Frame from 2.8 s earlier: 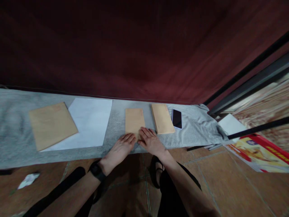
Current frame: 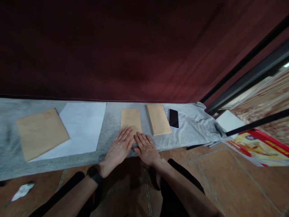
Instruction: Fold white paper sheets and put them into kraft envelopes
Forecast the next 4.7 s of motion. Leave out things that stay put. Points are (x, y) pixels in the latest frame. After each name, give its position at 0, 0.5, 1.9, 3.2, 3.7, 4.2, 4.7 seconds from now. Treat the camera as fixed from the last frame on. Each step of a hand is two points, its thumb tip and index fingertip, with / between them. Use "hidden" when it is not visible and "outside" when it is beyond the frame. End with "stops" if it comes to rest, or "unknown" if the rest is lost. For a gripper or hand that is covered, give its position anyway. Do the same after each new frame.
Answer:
kraft envelope: (131, 125) (132, 125) (131, 125) (130, 125) (129, 110) (131, 119) (131, 123)
left hand: (132, 141)/(133, 131) (131, 131)/(134, 122) (142, 146)/(144, 135) (137, 142)/(141, 139) (129, 125)/(130, 125) (128, 132)/(124, 135) (129, 137)/(129, 128)
right hand: (134, 149)/(135, 136) (133, 150)/(135, 136) (144, 136)/(141, 137) (142, 130)/(142, 133) (145, 127)/(142, 126) (142, 127)/(140, 127) unknown

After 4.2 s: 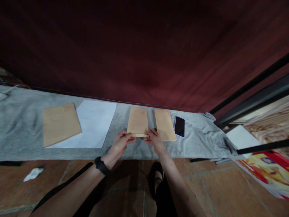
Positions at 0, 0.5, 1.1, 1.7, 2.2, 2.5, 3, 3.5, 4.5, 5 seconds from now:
left hand: (134, 134)/(130, 136) (134, 138)/(136, 130) (139, 152)/(141, 138) (135, 152)/(140, 139) (134, 148)/(135, 137) (132, 146)/(132, 135) (141, 139)/(143, 130) (141, 138)/(143, 130) (137, 136)/(142, 130) (139, 132)/(141, 126)

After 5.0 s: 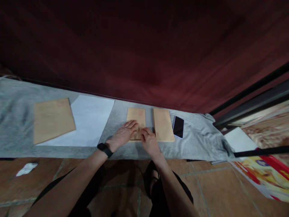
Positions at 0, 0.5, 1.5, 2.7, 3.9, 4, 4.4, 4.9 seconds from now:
left hand: (136, 132)/(138, 125) (137, 127)/(139, 122) (141, 129)/(143, 124) (131, 144)/(135, 142) (132, 150)/(136, 139) (132, 151)/(137, 140) (132, 152)/(131, 138) (127, 142)/(127, 132)
right hand: (142, 135)/(139, 133) (140, 140)/(138, 133) (142, 141)/(138, 134) (135, 149)/(134, 140) (133, 153)/(136, 141) (132, 154)/(135, 142) (134, 154)/(140, 140) (134, 149)/(142, 138)

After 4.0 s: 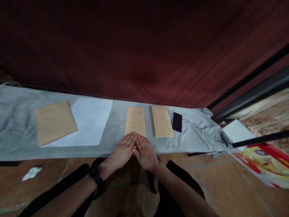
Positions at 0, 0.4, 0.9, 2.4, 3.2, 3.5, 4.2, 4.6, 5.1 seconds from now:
left hand: (133, 147)/(137, 137) (133, 148)/(131, 135) (128, 139)/(127, 130) (129, 135)/(126, 133) (138, 137)/(139, 127) (137, 130)/(138, 123) (138, 116)/(138, 110) (136, 128)/(139, 121) (134, 144)/(132, 133)
right hand: (134, 150)/(136, 139) (135, 150)/(140, 137) (135, 145)/(142, 135) (134, 138)/(130, 142) (135, 146)/(133, 138) (132, 145)/(132, 136) (131, 144)/(133, 132) (133, 144)/(134, 134) (138, 141)/(138, 131)

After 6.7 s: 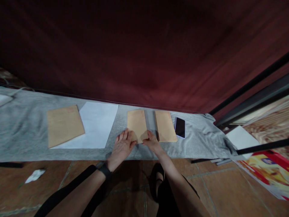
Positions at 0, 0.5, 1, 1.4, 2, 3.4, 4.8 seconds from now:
kraft envelope: (137, 125) (137, 125) (137, 125) (138, 126) (138, 126) (166, 125) (166, 126)
left hand: (134, 141)/(132, 132) (133, 141)/(132, 132) (134, 141)/(136, 132) (134, 142)/(138, 134) (137, 145)/(143, 139) (136, 132)/(134, 123) (130, 133)/(128, 124)

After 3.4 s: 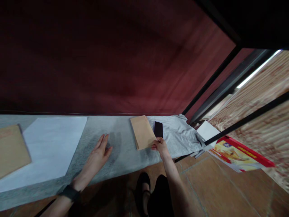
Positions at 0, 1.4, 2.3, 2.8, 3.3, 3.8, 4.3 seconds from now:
white paper sheet: (47, 149) (47, 149) (80, 153) (104, 147) (104, 147) (105, 148) (101, 152)
left hand: (110, 146)/(108, 135) (102, 149)/(100, 139) (99, 159)/(104, 153) (90, 152)/(84, 143) (89, 155)/(82, 146) (85, 162)/(86, 147) (74, 172)/(88, 158)
right hand: (154, 140)/(156, 140) (146, 142)/(145, 139) (114, 148)/(111, 147) (122, 144)/(120, 140) (124, 144)/(125, 134) (127, 150)/(125, 142) (130, 165)/(116, 160)

